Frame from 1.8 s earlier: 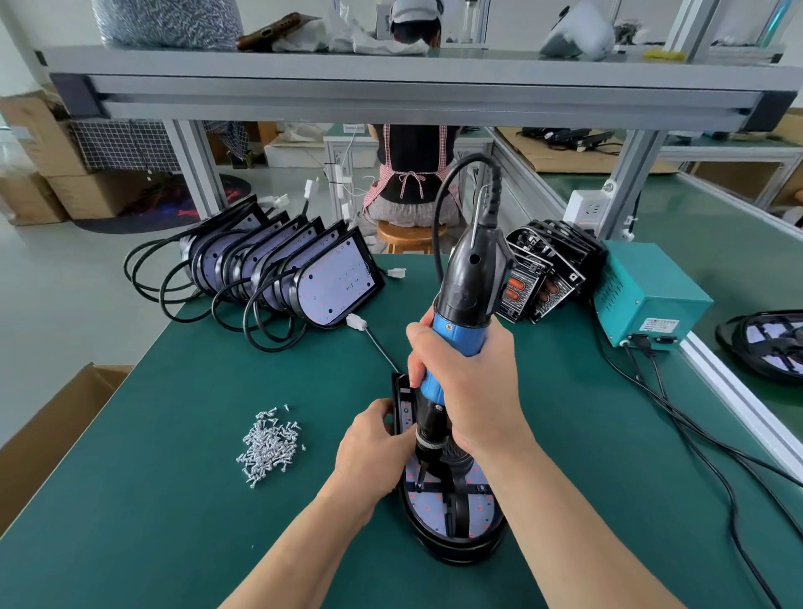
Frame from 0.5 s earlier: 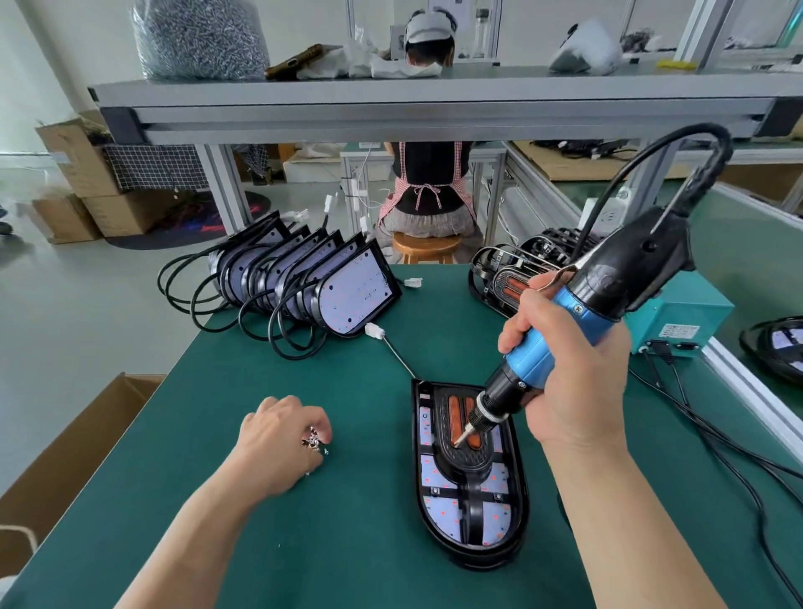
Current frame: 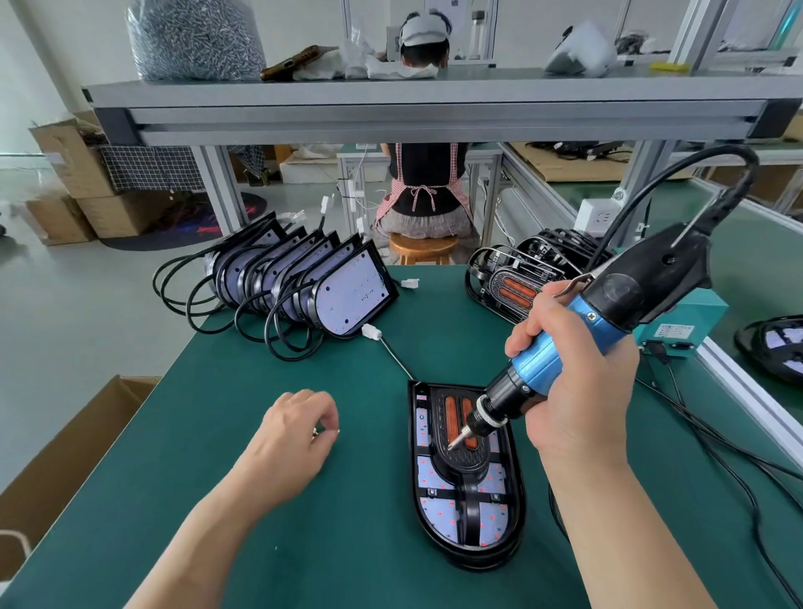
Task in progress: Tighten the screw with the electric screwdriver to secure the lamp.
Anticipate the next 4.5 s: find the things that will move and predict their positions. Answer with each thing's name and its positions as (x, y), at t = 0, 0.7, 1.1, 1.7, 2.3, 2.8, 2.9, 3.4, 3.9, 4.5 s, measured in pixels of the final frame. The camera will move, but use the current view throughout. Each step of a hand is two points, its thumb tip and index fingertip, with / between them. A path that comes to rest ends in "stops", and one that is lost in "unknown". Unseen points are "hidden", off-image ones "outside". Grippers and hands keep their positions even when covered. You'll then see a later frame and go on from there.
blue and black electric screwdriver: (580, 329) (616, 325) (612, 324) (601, 328) (509, 263) (483, 272) (479, 272) (473, 272) (456, 275) (564, 297)
small silver screw: (319, 431) (439, 435) (438, 435) (438, 437) (429, 385) (427, 395) (426, 395) (426, 395) (424, 396) hidden
left hand: (331, 423)/(330, 429) (447, 452)/(442, 426) (447, 451)/(439, 425) (430, 442)/(443, 418) (459, 418)/(419, 403) (460, 419)/(423, 401) (460, 419)/(425, 402) (458, 424)/(437, 397) (459, 417)/(427, 389) (458, 421)/(437, 397)
right hand: (530, 305)/(548, 304) (571, 288)/(587, 290) (568, 289)/(583, 292) (566, 292)/(581, 300) (477, 247)/(495, 247) (449, 262)/(464, 262) (445, 263)/(460, 263) (440, 268)/(453, 265) (420, 278)/(433, 272) (523, 273)/(544, 278)

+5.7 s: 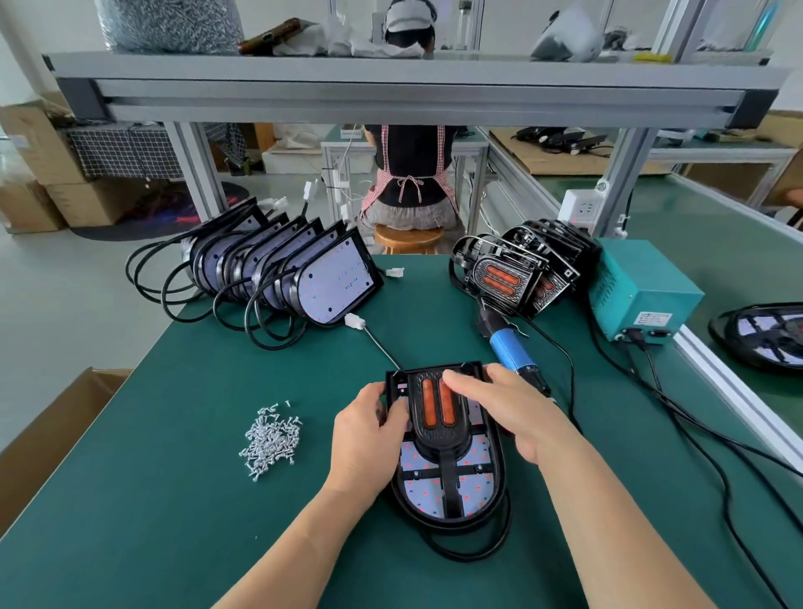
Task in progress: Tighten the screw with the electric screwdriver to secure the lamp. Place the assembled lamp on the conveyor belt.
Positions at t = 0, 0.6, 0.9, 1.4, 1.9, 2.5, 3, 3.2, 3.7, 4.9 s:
assembled black lamp with orange strips: (444, 443) (477, 427) (575, 375) outside (777, 355) (791, 358) outside outside outside outside
left hand: (403, 399)/(407, 394) (397, 383)/(402, 408) (451, 400)/(452, 396) (490, 390)/(505, 390) (671, 351)/(689, 317) (628, 344)/(639, 327) (490, 379)/(500, 375) (497, 381)/(508, 379) (498, 381)/(507, 382) (502, 383)/(508, 387)
right hand: (441, 371)/(455, 376) (475, 380)/(479, 364) (582, 331)/(577, 309) outside (785, 312)/(777, 307) outside outside outside (760, 340)/(774, 322) (732, 340)/(725, 315)

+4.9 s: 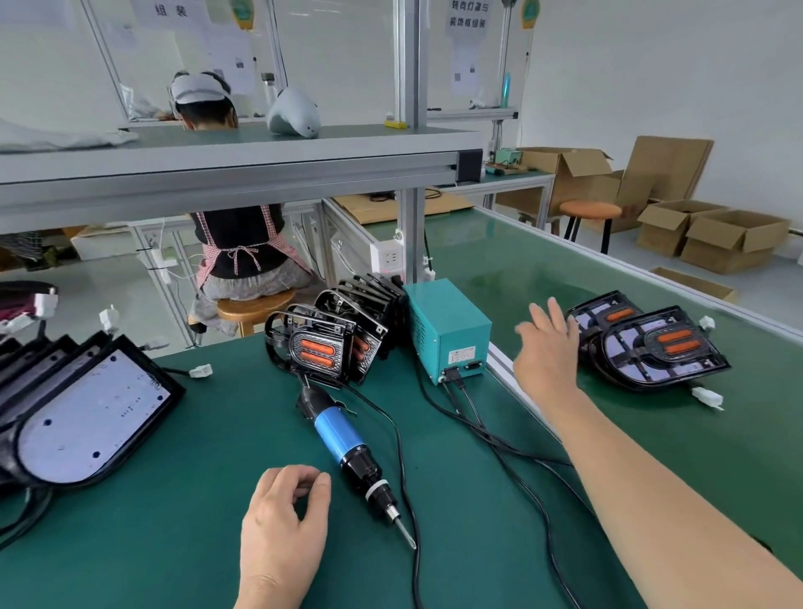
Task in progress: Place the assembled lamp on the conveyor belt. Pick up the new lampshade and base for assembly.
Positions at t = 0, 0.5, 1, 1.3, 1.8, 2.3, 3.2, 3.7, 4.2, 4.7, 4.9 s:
clear lampshade with black frame and orange strips: (311, 347) (312, 348) (311, 349) (315, 347) (345, 357) (350, 348) (342, 319) (346, 360) (293, 438) (285, 476) (281, 491)
black lamp base with white LED board and cable: (94, 417) (94, 417) (94, 417) (94, 417) (94, 417) (94, 417) (115, 411) (177, 429) (273, 498) (279, 502) (279, 505)
left hand: (324, 480)/(328, 486) (322, 477)/(326, 486) (323, 473)/(324, 484) (322, 471)/(323, 481) (321, 468)/(322, 481) (305, 474)/(312, 480) (42, 422)/(11, 447) (114, 438)/(115, 458) (211, 534)/(185, 508) (205, 555)/(191, 512) (216, 553)/(190, 512)
right hand: (528, 353)/(518, 332) (334, 332)/(347, 311) (338, 340)/(350, 320) (346, 333)/(355, 320) (383, 329)/(378, 324) (385, 319)/(389, 318) (392, 318)/(380, 302) (390, 296)/(380, 291) (283, 348)/(267, 347) (241, 399)/(231, 403) (233, 432)/(220, 427)

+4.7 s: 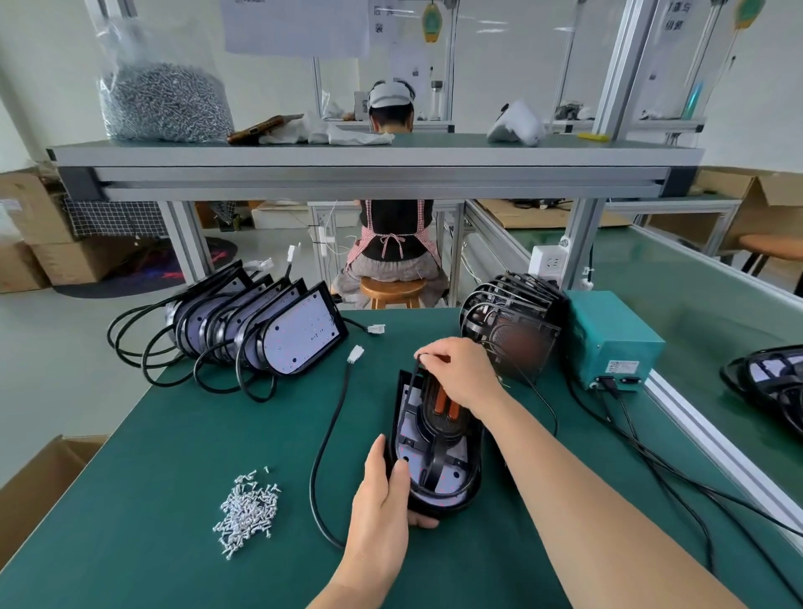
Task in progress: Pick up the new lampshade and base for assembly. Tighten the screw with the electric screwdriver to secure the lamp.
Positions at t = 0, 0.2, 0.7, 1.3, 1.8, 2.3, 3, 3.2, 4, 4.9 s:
blue and black electric screwdriver: (496, 407) (496, 407) (496, 407) (496, 407) (496, 407) (496, 407) (492, 396) (512, 400) (580, 377) (597, 381)
clear lampshade with black frame and orange strips: (443, 427) (436, 438) (441, 428) (432, 441) (434, 455) (428, 458) (441, 467) stops
black lamp base with white LED board and cable: (435, 446) (435, 448) (442, 445) (433, 457) (436, 468) (430, 471) (442, 477) stops
small silver screw: hidden hidden hidden hidden hidden hidden hidden hidden (397, 448) (444, 456)
left hand: (399, 459)/(385, 427) (407, 460)/(385, 426) (400, 458)/(423, 452) (359, 461)/(370, 458) (323, 437)/(322, 432) (276, 451)/(262, 458) (275, 453)/(270, 457) (268, 448)/(272, 454) (393, 459)/(402, 449) (442, 469)/(449, 458)
right hand: (427, 353)/(416, 355) (415, 378)/(403, 372) (404, 433)/(418, 401) (388, 477)/(405, 424) (393, 520)/(415, 444) (370, 521)/(405, 452) (481, 410)/(509, 390) (498, 395)/(510, 395) (559, 333)/(565, 349) (593, 328)/(587, 345)

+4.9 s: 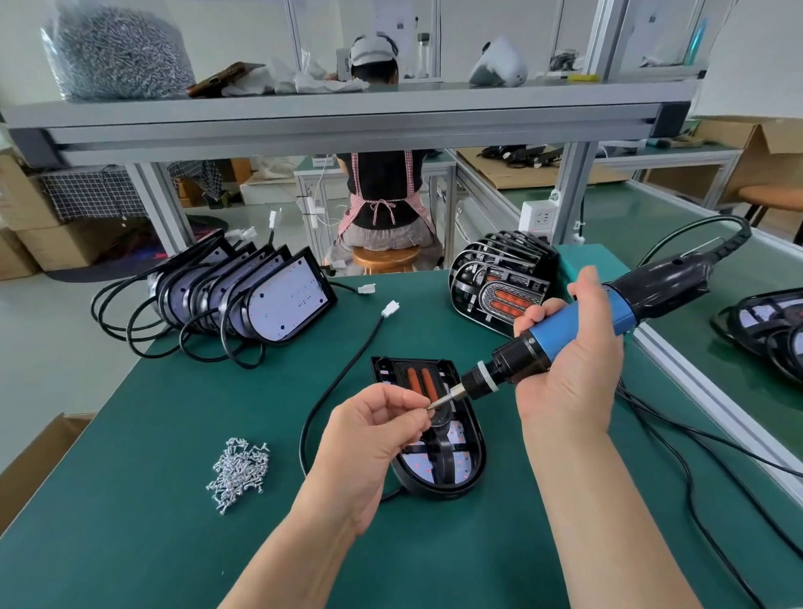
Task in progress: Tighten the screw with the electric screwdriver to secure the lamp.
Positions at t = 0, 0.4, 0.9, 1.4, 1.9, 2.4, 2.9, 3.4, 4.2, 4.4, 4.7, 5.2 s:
blue and black electric screwdriver: (577, 324) (574, 316) (535, 258) (501, 278) (495, 279) (488, 279) (484, 280) (508, 240) (522, 309) (526, 323) (541, 330) (569, 343)
clear lampshade with black frame and orange strips: (430, 421) (430, 421) (430, 437) (430, 448) stops
black lamp base with white LED board and cable: (433, 431) (433, 431) (431, 447) (432, 459) stops
small silver screw: (429, 408) (429, 408) (455, 374) (449, 395) (447, 396) (449, 396) (448, 397) (445, 396) hidden hidden hidden hidden
left hand: (425, 419)/(430, 407) (430, 413)/(427, 375) (424, 421)/(406, 407) (423, 431)/(406, 415) (422, 431)/(407, 415) (422, 428)/(407, 413) (419, 429)/(408, 414) (422, 428)/(409, 412) (276, 434)/(257, 437) (270, 432)/(255, 441) (313, 405)/(303, 409) (380, 491)/(373, 459)
right hand: (573, 271)/(568, 290) (564, 267)/(567, 285) (511, 217)/(525, 231) (474, 243)/(488, 257) (467, 249)/(481, 263) (459, 257)/(472, 264) (453, 282)/(465, 288) (468, 218)/(475, 218) (495, 262)/(503, 263) (500, 276)/(512, 287) (520, 274)/(526, 286) (554, 290)/(566, 308)

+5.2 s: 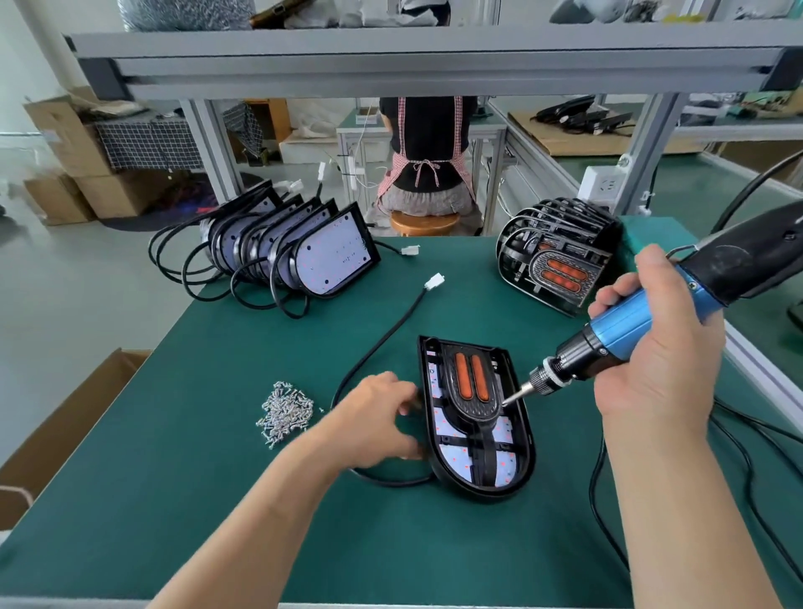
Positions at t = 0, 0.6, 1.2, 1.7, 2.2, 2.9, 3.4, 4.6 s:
blue and black electric screwdriver: (652, 310) (678, 304) (688, 312) (682, 320) (694, 318) (690, 319) (706, 312) (695, 309)
clear lampshade with black frame and orange strips: (477, 409) (508, 414) (518, 415) stops
black lamp base with white LED board and cable: (478, 421) (508, 426) (517, 426) stops
left hand: (420, 446)/(413, 415) (441, 423)/(438, 418) (441, 413)/(448, 416) (430, 378)/(440, 392) (482, 387)/(489, 382) (494, 392)/(495, 384) (487, 379)/(490, 375) (480, 396)/(475, 354)
right hand: (639, 252)/(652, 273) (670, 244)/(676, 267) (683, 254)/(685, 275) (680, 256)/(677, 274) (703, 244)/(687, 271) (697, 244)/(681, 268) (722, 234)/(704, 260) (716, 240)/(688, 259)

